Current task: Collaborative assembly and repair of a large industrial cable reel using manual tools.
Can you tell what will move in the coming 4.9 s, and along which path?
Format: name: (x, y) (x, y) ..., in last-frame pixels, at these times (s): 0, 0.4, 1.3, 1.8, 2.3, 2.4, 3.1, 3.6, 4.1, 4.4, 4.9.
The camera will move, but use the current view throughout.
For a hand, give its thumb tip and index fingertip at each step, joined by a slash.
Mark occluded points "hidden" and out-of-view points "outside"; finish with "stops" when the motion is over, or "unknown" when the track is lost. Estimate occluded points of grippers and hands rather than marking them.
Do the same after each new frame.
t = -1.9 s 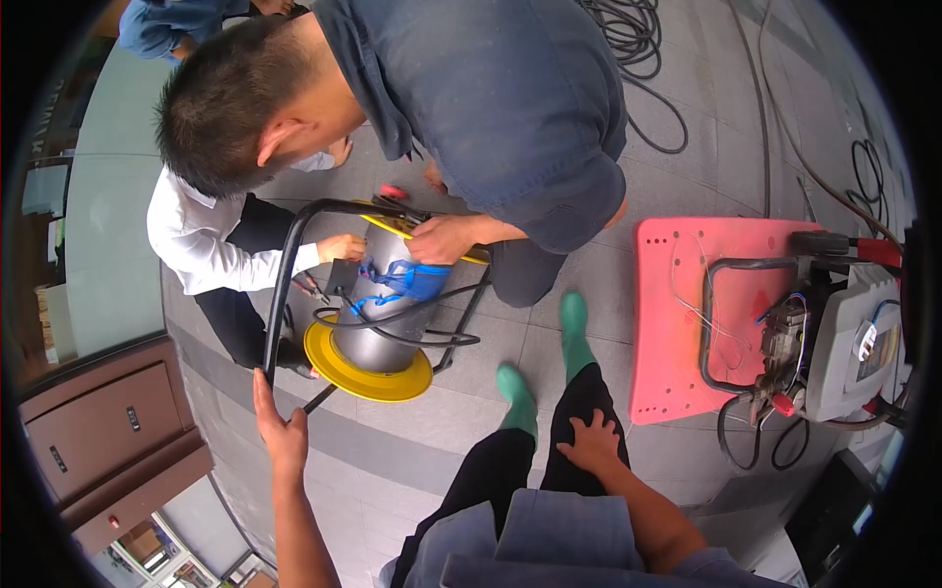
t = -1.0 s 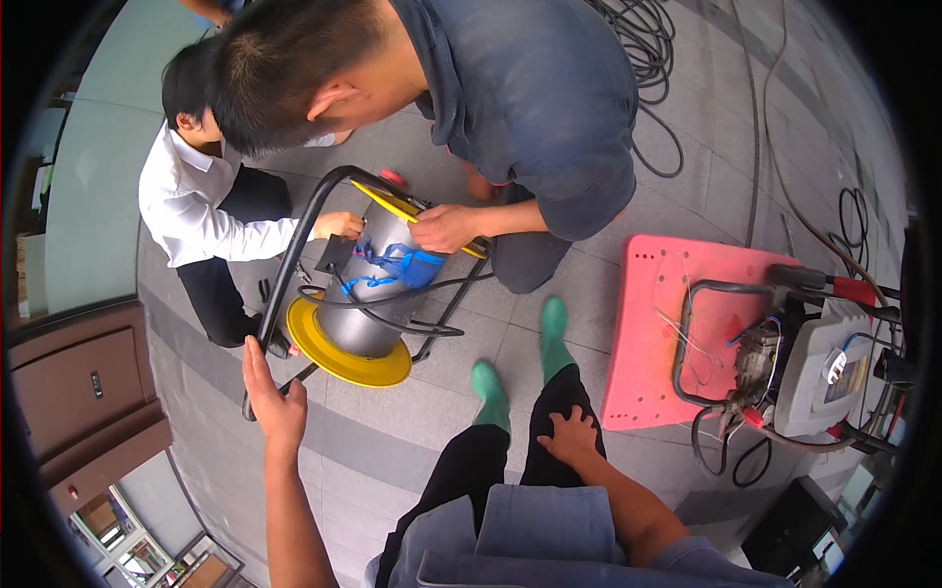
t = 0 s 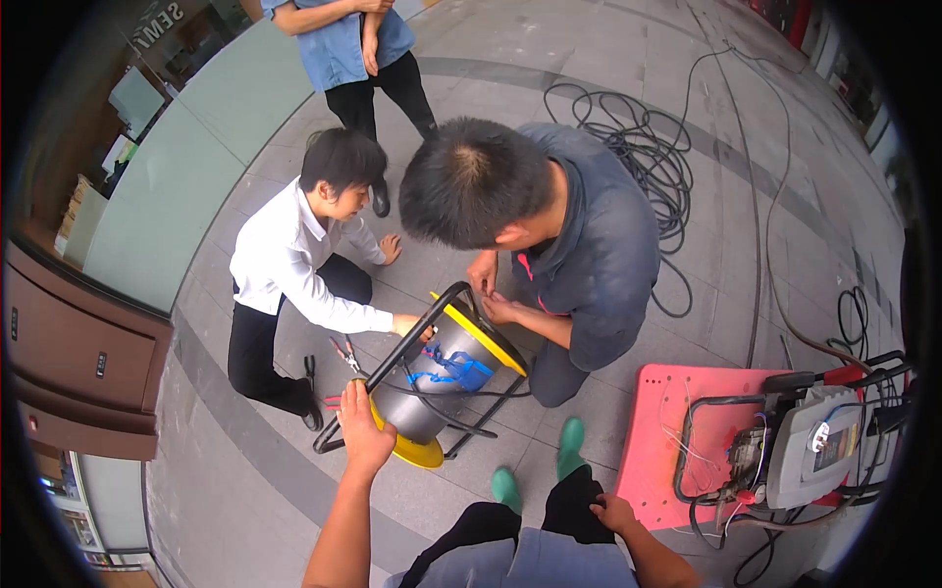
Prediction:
yellow cable reel with black tube frame: (433, 382) (426, 403) (433, 404) (433, 402) (387, 409) (364, 409) (330, 403) (339, 415) (345, 428) (344, 430) (332, 419)
left hand: (382, 427)/(353, 385) (391, 419)/(373, 389) (351, 433)/(338, 405) (334, 445)/(308, 418) (334, 462)/(327, 436) (340, 467)/(335, 440) (353, 501)/(356, 489) (408, 520)/(414, 514) (413, 526)/(418, 519) (412, 528)/(418, 522) (389, 473)/(391, 465)
right hand: (585, 509)/(594, 500) (640, 501)/(636, 496) (677, 557)/(676, 555) (684, 550)/(680, 550) (581, 507)/(579, 495) (500, 487)/(500, 474) (345, 416)/(356, 415) (346, 408)/(360, 410) (340, 404)/(358, 406) stops

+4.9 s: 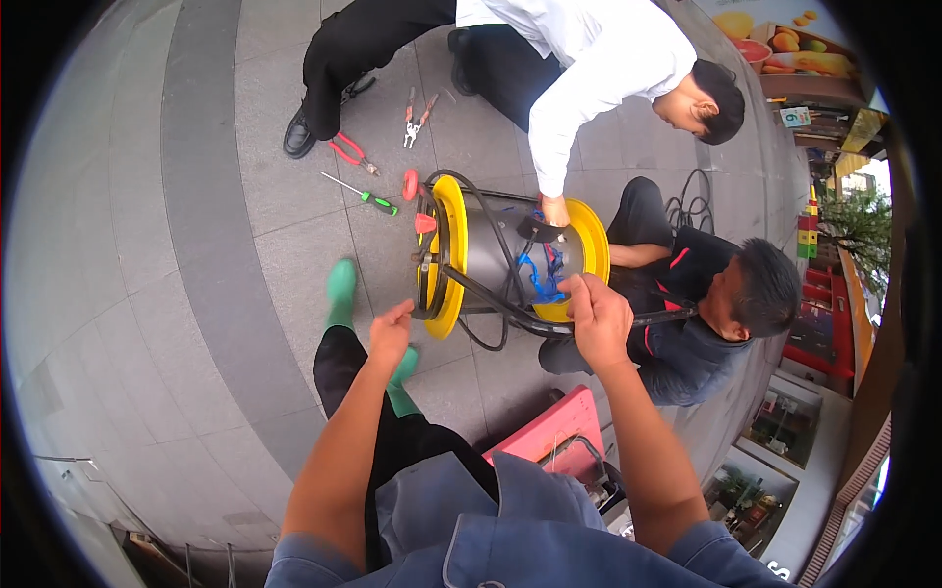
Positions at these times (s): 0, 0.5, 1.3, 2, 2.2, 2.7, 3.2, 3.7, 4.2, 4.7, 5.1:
yellow cable reel with black tube frame: (505, 257) (493, 237) (601, 249) (567, 309) (554, 305) (529, 296) stops
thin white cable tie: hidden hidden hidden hidden (496, 500) (466, 500) (459, 499) (464, 499) stops
left hand: (405, 318)/(407, 306) (434, 268)/(437, 256) (426, 271)/(428, 260) (535, 281)/(537, 265) (533, 271)/(537, 254) (525, 262)/(531, 243) (531, 258)/(534, 239) stops
right hand: (571, 281)/(563, 295) (589, 297)/(578, 309) (554, 295)/(555, 293) (536, 504)/(533, 502) (486, 515)/(482, 513) (443, 519)/(435, 518) (433, 507)/(425, 507) (441, 506)/(432, 505) (451, 508)/(441, 507) stops

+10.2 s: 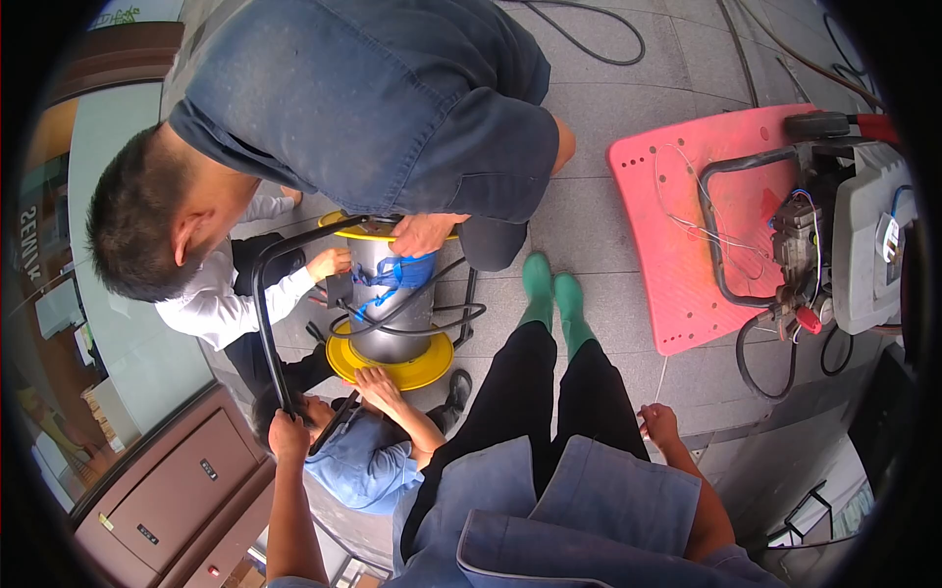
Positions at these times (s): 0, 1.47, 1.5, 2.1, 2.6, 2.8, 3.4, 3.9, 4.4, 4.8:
yellow cable reel with black tube frame: (391, 306) (379, 303) (374, 305) (326, 402) (331, 449) (330, 423) (347, 371) stops
left hand: (291, 417)/(284, 421) (299, 416)/(291, 421) (302, 413)/(294, 414) (502, 485)/(494, 474) (542, 498)/(537, 489) (539, 493)/(533, 485) (552, 467)/(542, 461) (562, 461)/(553, 456) (447, 443)/(429, 439) (527, 449)/(521, 441)
right hand: (637, 409)/(633, 419) (626, 361)/(628, 368) (617, 351)/(620, 355) (398, 449)/(361, 431) (307, 474)/(301, 462) (282, 448)/(279, 437) (292, 392)/(281, 381) (289, 389)/(284, 376) stops

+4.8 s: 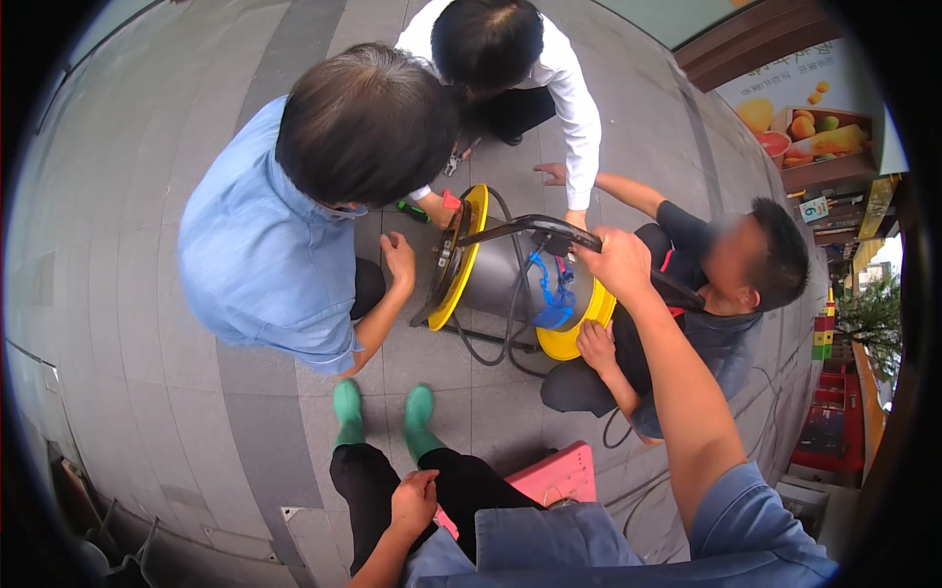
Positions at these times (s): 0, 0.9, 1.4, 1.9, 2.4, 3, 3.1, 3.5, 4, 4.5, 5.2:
yellow cable reel with black tube frame: (518, 276) (511, 277) (510, 272) (508, 269) (509, 268) (511, 272) (512, 272) (515, 277) (529, 262) (526, 238) (523, 243)
right hand: (574, 252)/(585, 251) (574, 249)/(583, 249) (573, 251)/(584, 244) (575, 249)/(586, 244) (577, 252)/(586, 242) (578, 252)/(588, 244) (578, 254)/(588, 245) (572, 259)/(583, 250) (569, 265)/(583, 264) (571, 259)/(586, 267) (578, 262)/(591, 270)

